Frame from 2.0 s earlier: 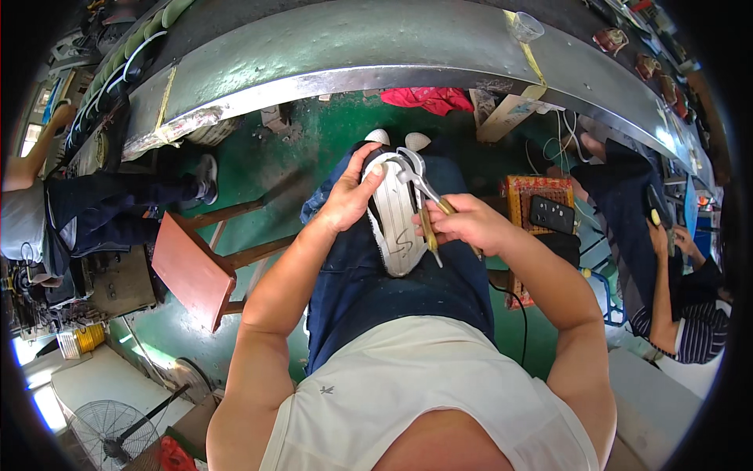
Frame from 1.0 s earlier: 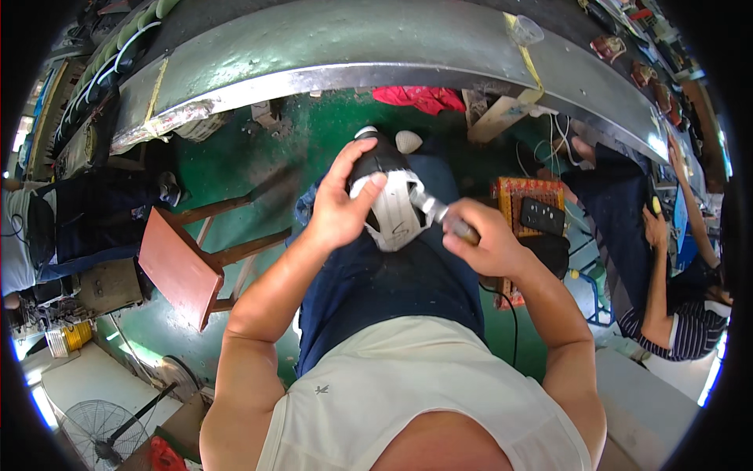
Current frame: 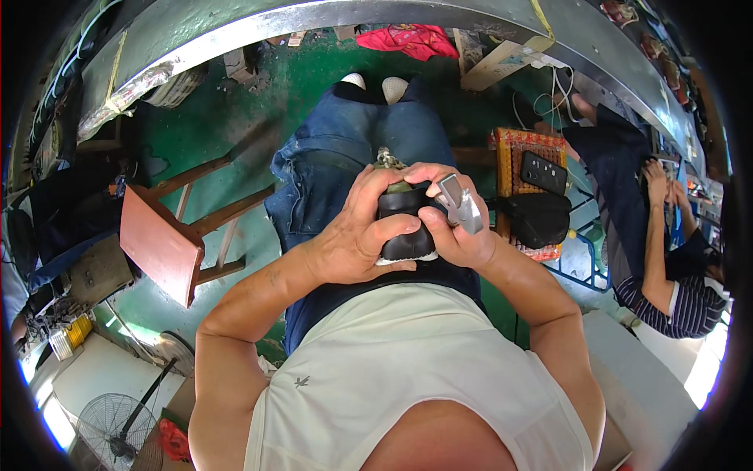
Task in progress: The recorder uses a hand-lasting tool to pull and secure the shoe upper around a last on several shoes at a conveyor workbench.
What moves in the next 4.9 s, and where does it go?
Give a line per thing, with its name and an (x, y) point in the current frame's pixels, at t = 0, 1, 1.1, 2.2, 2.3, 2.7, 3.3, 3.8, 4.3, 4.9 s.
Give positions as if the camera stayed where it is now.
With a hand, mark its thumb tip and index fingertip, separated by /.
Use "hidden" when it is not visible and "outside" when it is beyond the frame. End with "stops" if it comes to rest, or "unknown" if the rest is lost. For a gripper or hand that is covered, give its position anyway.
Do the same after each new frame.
black shoe on green last: (402, 218) (399, 216) (399, 216) (393, 175) (394, 173) (408, 170) (406, 166) (402, 166) (406, 166) (393, 172)
metal lasting pliers: (459, 206) (459, 260) (462, 260) (437, 163) (440, 161) (437, 194) (421, 189) (444, 146) (425, 173) (463, 180)
left hand: (409, 272)/(422, 228) (391, 245)/(417, 234) (395, 243)/(418, 233) (376, 153)/(376, 151) (374, 172)/(384, 158) (382, 220)/(376, 161) (374, 164)/(373, 151) (394, 178)/(406, 148) (390, 222)/(375, 162) (412, 143)/(405, 118)
right hand: (419, 211)/(425, 187) (416, 223)/(437, 218) (416, 224)/(439, 219) (417, 182)/(414, 169) (421, 187)/(418, 175) (451, 213)/(457, 206) (442, 206)/(444, 191) (450, 180)/(458, 175) (433, 192)/(445, 194) (465, 207)/(458, 199)

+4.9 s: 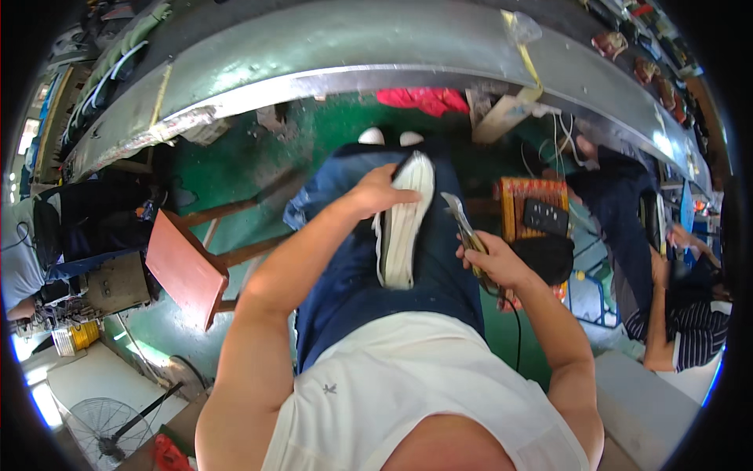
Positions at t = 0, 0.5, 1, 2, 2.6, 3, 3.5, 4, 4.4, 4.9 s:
metal lasting pliers: (465, 227) (430, 223) (423, 231) (434, 179) (414, 212) (444, 234) (416, 255) (419, 281) (435, 277) (433, 190)
left hand: (419, 195)/(415, 173) (395, 219)/(397, 218) (400, 208)/(392, 188) (403, 209)/(411, 186) (404, 211)/(385, 182) (411, 209)/(405, 192) (407, 210)/(402, 191) (409, 234)/(390, 199) (403, 262)/(381, 219) (405, 225)/(379, 199)
right hand: (466, 251)/(461, 244) (452, 245)/(458, 236) (431, 249)/(439, 246) (445, 192)/(446, 212) (425, 215)/(437, 220) (451, 252)/(456, 253) (431, 269)/(434, 257) (446, 287)/(449, 281) (451, 294)/(462, 291) (444, 202)/(448, 221)

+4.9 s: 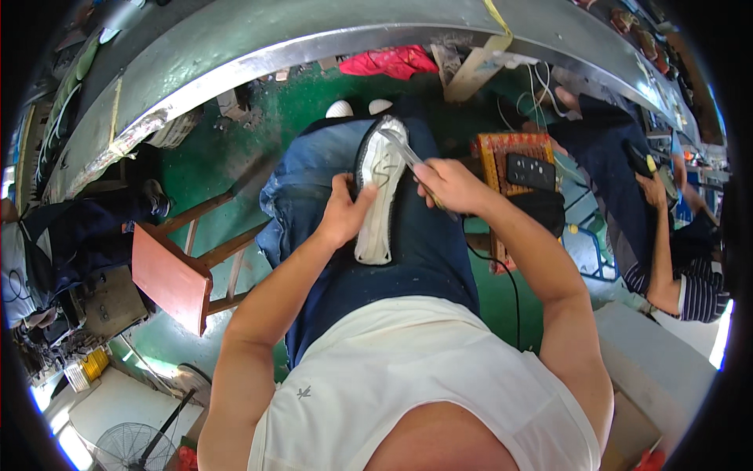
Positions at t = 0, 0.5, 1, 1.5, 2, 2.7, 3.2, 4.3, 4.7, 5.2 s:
black shoe on green last: (380, 191) (343, 85) (354, 77) (356, 79) (391, 78) outside outside stops
metal lasting pliers: (409, 157) (416, 236) (418, 229) stops
left hand: (380, 199)/(351, 174) (289, 68)/(362, 65) (298, 68)/(369, 48) (305, 75)/(377, 54) (385, 15)/(410, 37) outside outside outside outside outside
right hand: (418, 169)/(426, 189) (429, 239)/(439, 213) (376, 158)/(394, 77) (375, 169)/(399, 106) (361, 146)/(415, 52) outside outside outside outside outside

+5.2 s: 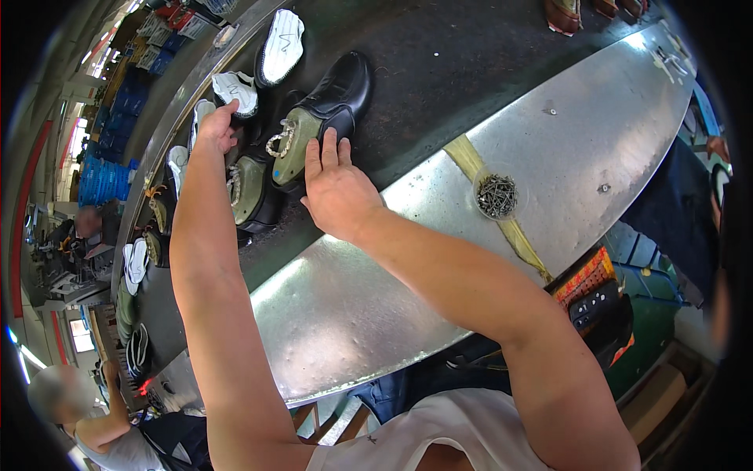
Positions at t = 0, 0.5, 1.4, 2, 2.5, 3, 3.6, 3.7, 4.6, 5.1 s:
black shoe with orange laces: (161, 210) (160, 201) (168, 204) (170, 201) (161, 249) (235, 339) (406, 419) (398, 415) (431, 400) (436, 407)
left hand: (237, 99)/(234, 109) (152, 187)/(151, 196) (163, 218)/(169, 225) (157, 228)/(173, 220) (155, 292)/(167, 275) (242, 427)/(250, 399) (447, 463)/(380, 448) (452, 449)/(385, 431) (392, 420)/(432, 389) (361, 427)/(396, 393)
right hand: (308, 196)/(315, 144) (317, 192)/(326, 136) (328, 191)/(329, 132) unknown

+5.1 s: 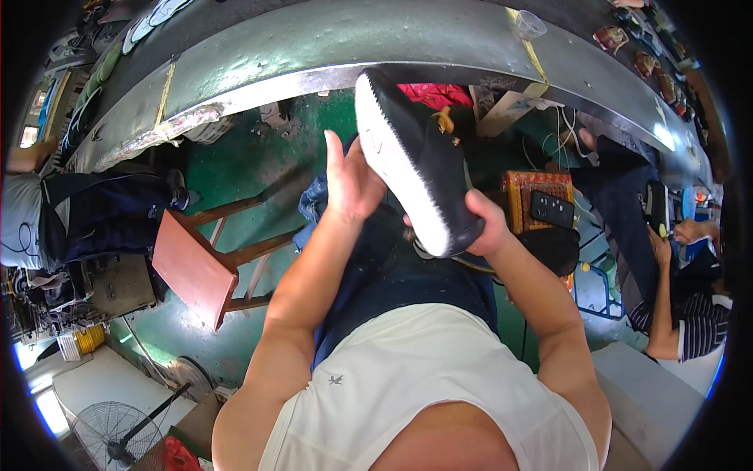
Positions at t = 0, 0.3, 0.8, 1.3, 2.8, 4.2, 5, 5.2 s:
metal lasting pliers: (453, 258) (454, 252) (471, 261) (439, 228) (443, 220) (445, 228) (449, 241) (444, 225)
black shoe with orange laces: (414, 162) (397, 180) (411, 217) (417, 221) (419, 220) (440, 221) (430, 222) (427, 222)
left hand: (330, 133)/(385, 123) (362, 124)/(403, 125) (418, 230)/(410, 189) (417, 247)/(403, 199) (419, 212)/(407, 187) (396, 228)/(397, 223) (414, 219)/(404, 195) (417, 217)/(404, 193)
right hand: (461, 194)/(423, 182) (459, 250)/(462, 224) (498, 289)/(488, 276) (474, 234)/(468, 214) (453, 243)/(445, 244) (477, 235)/(477, 226) (461, 252)/(460, 236) (467, 229)/(467, 214)

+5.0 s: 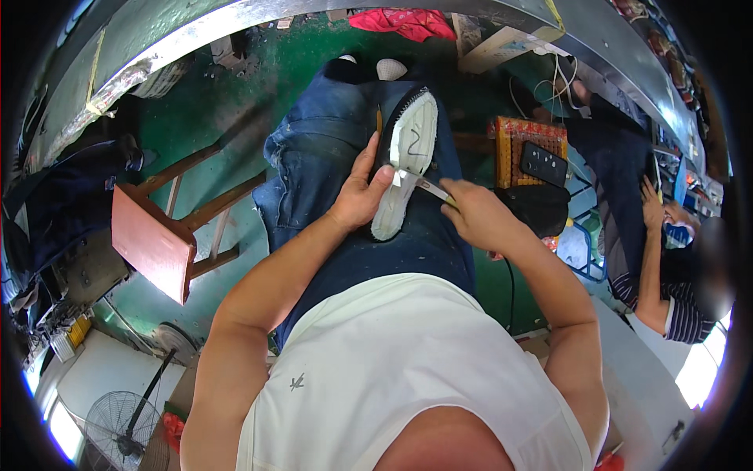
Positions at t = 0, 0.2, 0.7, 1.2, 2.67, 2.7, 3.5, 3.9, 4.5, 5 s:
metal lasting pliers: (426, 186) (424, 168) (418, 163) (451, 136) (426, 183) (429, 181) (433, 155) (431, 157) (427, 194) hidden
black shoe with orange laces: (405, 162) (401, 162) (396, 162) (395, 165) (426, 165) (426, 165) (426, 165) (426, 165) (407, 172) (430, 147)
left hand: (388, 168)/(375, 139) (391, 167)/(376, 136) (388, 166)/(387, 125) (387, 165)/(398, 135) (177, 44)/(193, 27) (177, 44)/(193, 27) (176, 25)/(197, 12) (191, 11)/(213, 3) (421, 100)/(407, 116) (366, 205)/(382, 147)
right hand: (444, 211)/(444, 191) (452, 184)/(453, 166) (410, 186)/(414, 197) (451, 158)/(445, 175) (432, 200)/(441, 193) (433, 199)/(442, 192) (441, 172)/(453, 168) (438, 171)/(449, 168) (433, 208)/(439, 204) (497, 134)/(465, 129)

